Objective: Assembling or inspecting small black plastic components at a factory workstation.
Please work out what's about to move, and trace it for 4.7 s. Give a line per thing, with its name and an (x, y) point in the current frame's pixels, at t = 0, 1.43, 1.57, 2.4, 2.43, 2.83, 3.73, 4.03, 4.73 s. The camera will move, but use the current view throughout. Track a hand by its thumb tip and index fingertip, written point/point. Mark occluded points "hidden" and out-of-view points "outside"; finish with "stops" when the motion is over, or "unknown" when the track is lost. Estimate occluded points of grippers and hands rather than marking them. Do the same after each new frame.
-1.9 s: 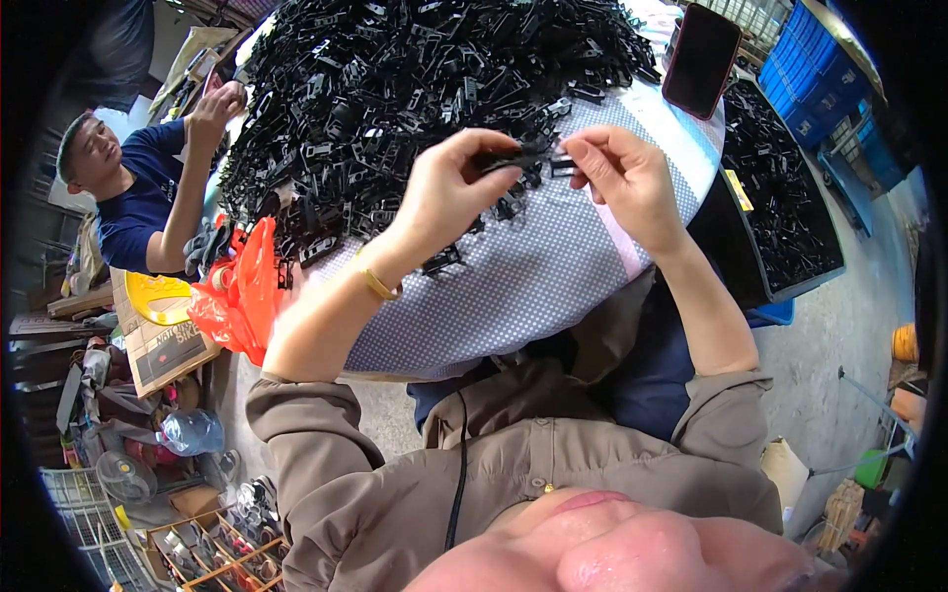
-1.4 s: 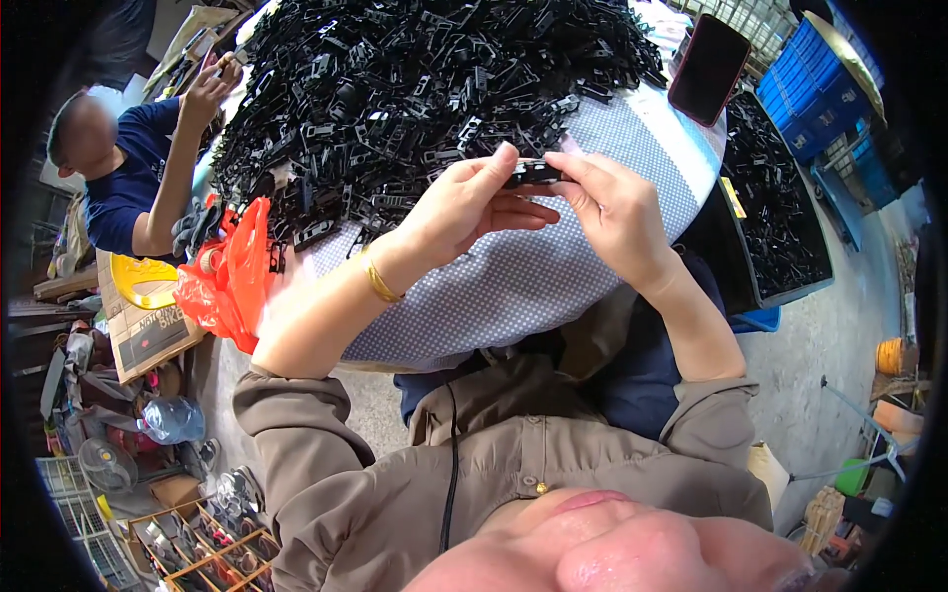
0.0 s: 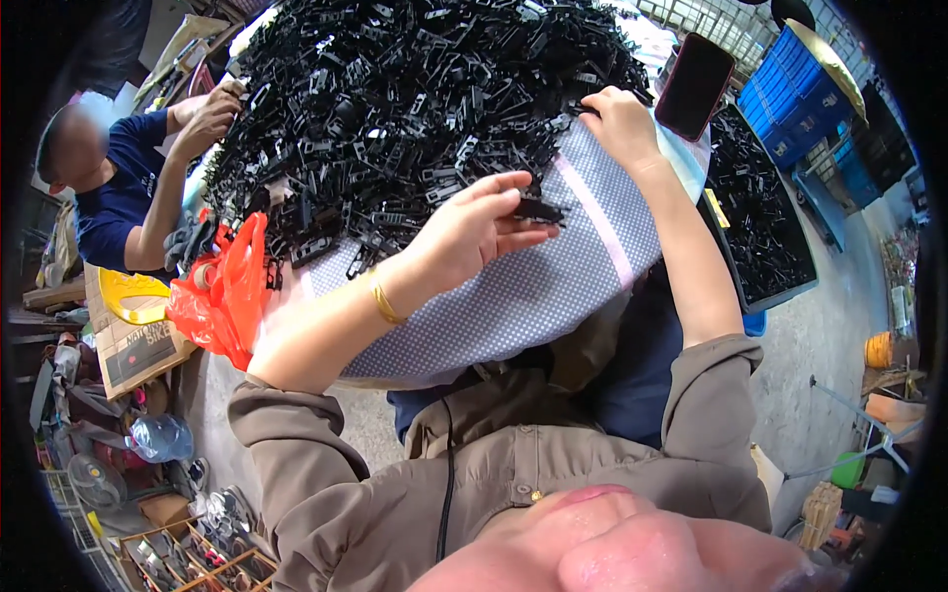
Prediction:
black plastic clip body: (536, 212) (518, 199) (523, 194) hidden hidden hidden hidden hidden hidden
black plastic clip frame: (587, 108) (540, 203) (543, 192) hidden hidden hidden hidden hidden hidden
black plastic clip body: hidden hidden hidden hidden hidden hidden hidden (436, 60) (504, 149)
black plastic slotted insert: hidden hidden hidden hidden hidden hidden (561, 154) (569, 152) (529, 165)
left hand: (513, 192)/(531, 180) (519, 197)/(519, 168) (521, 194)/(522, 159) (570, 369)/(600, 356) (566, 372)/(596, 358) (556, 374)/(593, 359) (448, 80)/(439, 81) (446, 76)/(442, 69) (505, 172)/(525, 153)
right hand: (586, 116)/(589, 106) (547, 225)/(542, 188) (545, 215)/(544, 174) (511, 225)/(374, 453) (522, 232)/(378, 443) (523, 442)/(429, 484) (573, 168)/(571, 151) (581, 157)/(577, 142) (546, 176)/(538, 155)

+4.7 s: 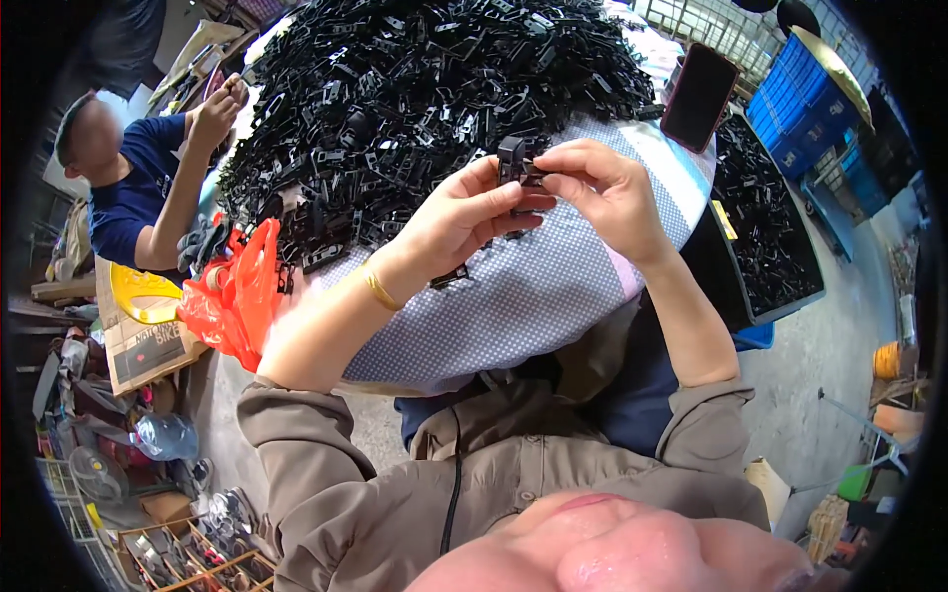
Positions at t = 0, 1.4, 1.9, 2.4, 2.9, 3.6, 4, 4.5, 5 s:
black plastic clip body: (511, 160) (523, 198) (568, 232) (574, 264) (554, 227) (542, 219) (597, 295) hidden hidden
black plastic clip frame: hidden hidden hidden (606, 86) (577, 198) (555, 214) hidden hidden hidden
black plastic clip body: hidden hidden hidden hidden hidden hidden hidden (606, 133) (528, 191)
left hand: (511, 182)/(531, 164) (507, 179)/(534, 176) (543, 211)/(563, 208) (559, 245)/(580, 241) (528, 212)/(554, 207) (539, 219)/(542, 178) (572, 305)/(603, 265) (566, 332)/(605, 294) (534, 204)/(542, 180)
right hand: (551, 186)/(543, 166) (555, 225)/(539, 203) (613, 120)/(613, 107) (605, 110)/(612, 109) (578, 216)/(575, 174) (566, 232)/(552, 205) (608, 124)/(609, 127) (606, 142)/(618, 134) (545, 226)/(542, 198)

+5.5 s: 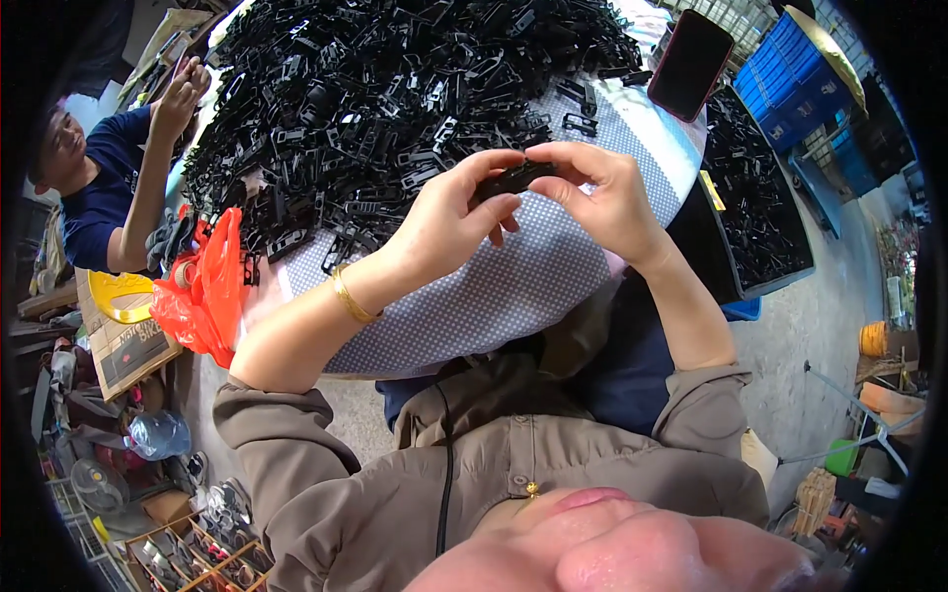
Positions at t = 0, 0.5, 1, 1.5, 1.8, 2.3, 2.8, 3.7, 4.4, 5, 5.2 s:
black plastic clip body: (511, 179) (516, 175) (495, 159) (504, 180) (503, 182) (550, 228) (533, 192) (530, 183) (502, 179) (529, 196) hidden
black plastic clip frame: (576, 93) (576, 93) (576, 93) (576, 93) (576, 93) (576, 93) (570, 110) (550, 177) (514, 175) hidden hidden
left hand: (516, 197)/(519, 169) (503, 176)/(510, 156) (495, 174)/(493, 154) (505, 193)/(509, 163) (501, 179)/(515, 155) (527, 209)/(544, 198) (501, 185)/(524, 172) (503, 183)/(517, 161) (510, 189)/(494, 146) (525, 214)/(532, 159) (556, 328)/(599, 306)
right hand: (537, 190)/(532, 156) (548, 186)/(547, 160) (564, 166)/(568, 144) (544, 190)/(544, 169) (534, 202)/(531, 178) (586, 92)/(593, 76) (586, 134)/(585, 95) (545, 179)/(555, 183) (547, 178)/(534, 185) (584, 163)/(549, 165) (625, 87)/(612, 63)

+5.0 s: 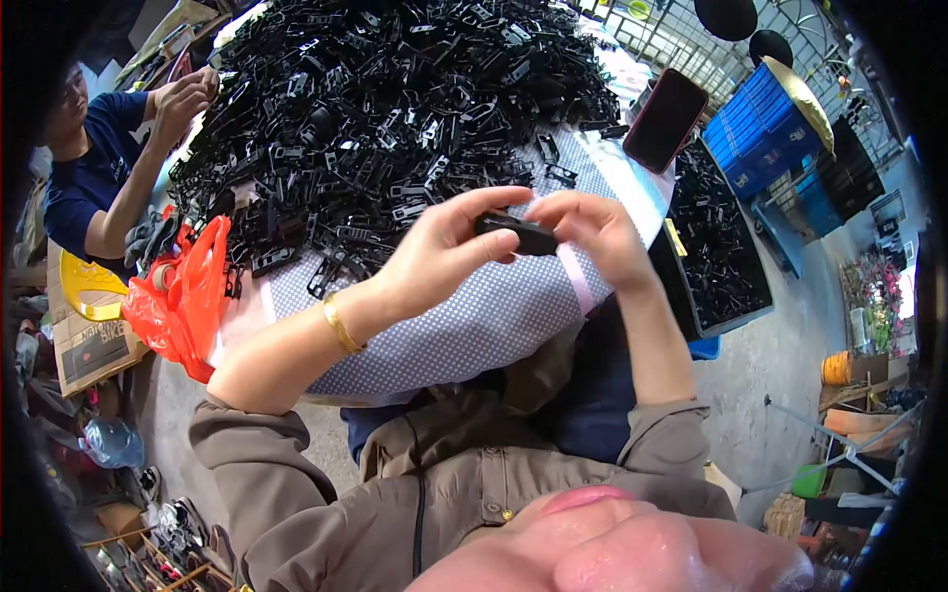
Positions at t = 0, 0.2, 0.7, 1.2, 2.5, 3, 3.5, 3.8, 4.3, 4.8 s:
black plastic clip body: hidden hidden hidden (417, 88) (497, 217) (504, 217) (502, 226) (496, 218) (521, 240) (508, 229)
black plastic slotted insert: hidden hidden hidden (568, 172) (533, 214) (521, 216) hidden hidden hidden hidden
black plastic clip frame: hidden hidden hidden hidden (597, 166) (597, 166) (597, 166) (597, 166) (584, 166) (526, 221)
left hand: (514, 250)/(522, 200) (534, 358)/(575, 337) (520, 318)/(556, 295) (405, 95)/(425, 79) (486, 180)/(511, 196) (487, 207)/(508, 198) (488, 210)/(510, 206) (482, 202)/(508, 197) (497, 224)/(515, 219) (486, 216)/(507, 206)
right hand: (569, 207)/(536, 207) (607, 139)/(598, 116) (566, 147)/(560, 125) (574, 177)/(580, 155) (547, 226)/(552, 208) (534, 232)/(532, 221) (528, 239)/(522, 225) (521, 241)/(510, 219) (583, 177)/(579, 138) (540, 238)/(535, 202)

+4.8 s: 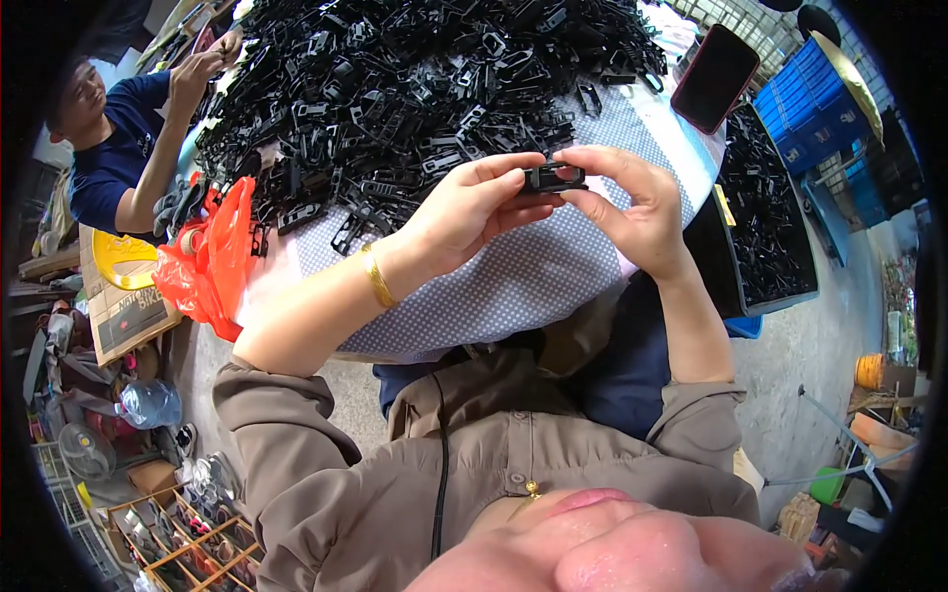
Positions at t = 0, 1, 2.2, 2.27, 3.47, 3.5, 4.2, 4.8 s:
black plastic clip body: hidden hidden (435, 10) (437, 19) (525, 175) (527, 176) (525, 175) (566, 230)
black plastic slotted insert: hidden hidden (567, 132) (567, 132) (568, 156) (562, 161) hidden hidden
left hand: (517, 169)/(541, 160) (538, 188)/(547, 143) (436, 27)/(440, 17) (441, 30)/(448, 21) (501, 147)/(532, 156) (503, 149)/(534, 156) (515, 165)/(539, 154) (547, 219)/(568, 206)
right hand: (575, 194)/(569, 155) (579, 180)/(558, 165) (582, 147)/(586, 144) (585, 145)/(585, 142) (590, 159)/(583, 129) (582, 169)/(576, 139) (553, 199)/(541, 180) (588, 100)/(601, 80)

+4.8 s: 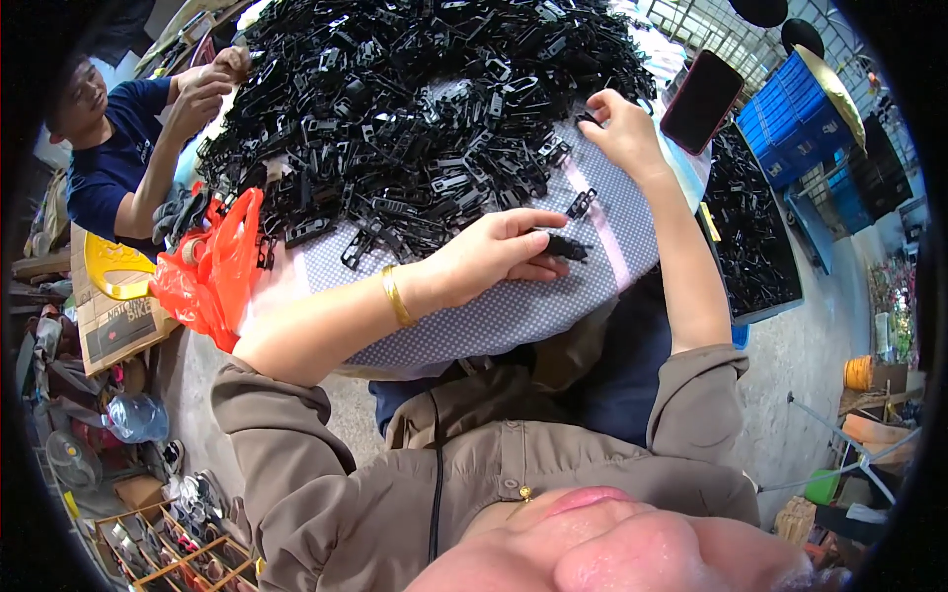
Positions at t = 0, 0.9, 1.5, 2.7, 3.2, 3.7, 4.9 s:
black plastic clip body: (563, 247) (530, 212) (587, 314) hidden hidden hidden hidden
black plastic clip frame: (587, 120) (546, 211) hidden hidden hidden hidden hidden
black plastic clip body: hidden hidden hidden (426, 67) (531, 179) (532, 186) (547, 196)
black plastic slotted insert: (581, 204) (581, 204) (581, 204) (563, 180) (573, 183) (559, 195) hidden
left hand: (546, 236)/(564, 224) (531, 211)/(539, 183) (561, 324)/(596, 291) (426, 79)/(428, 59) (515, 172)/(528, 155) (519, 188)/(530, 162) (536, 191)/(545, 164)
right hand: (581, 124)/(593, 105) (561, 239)/(549, 209) (599, 216)/(590, 182) (566, 196)/(565, 170) (573, 197)/(563, 164) (562, 214)/(559, 182) (554, 218)/(552, 172)

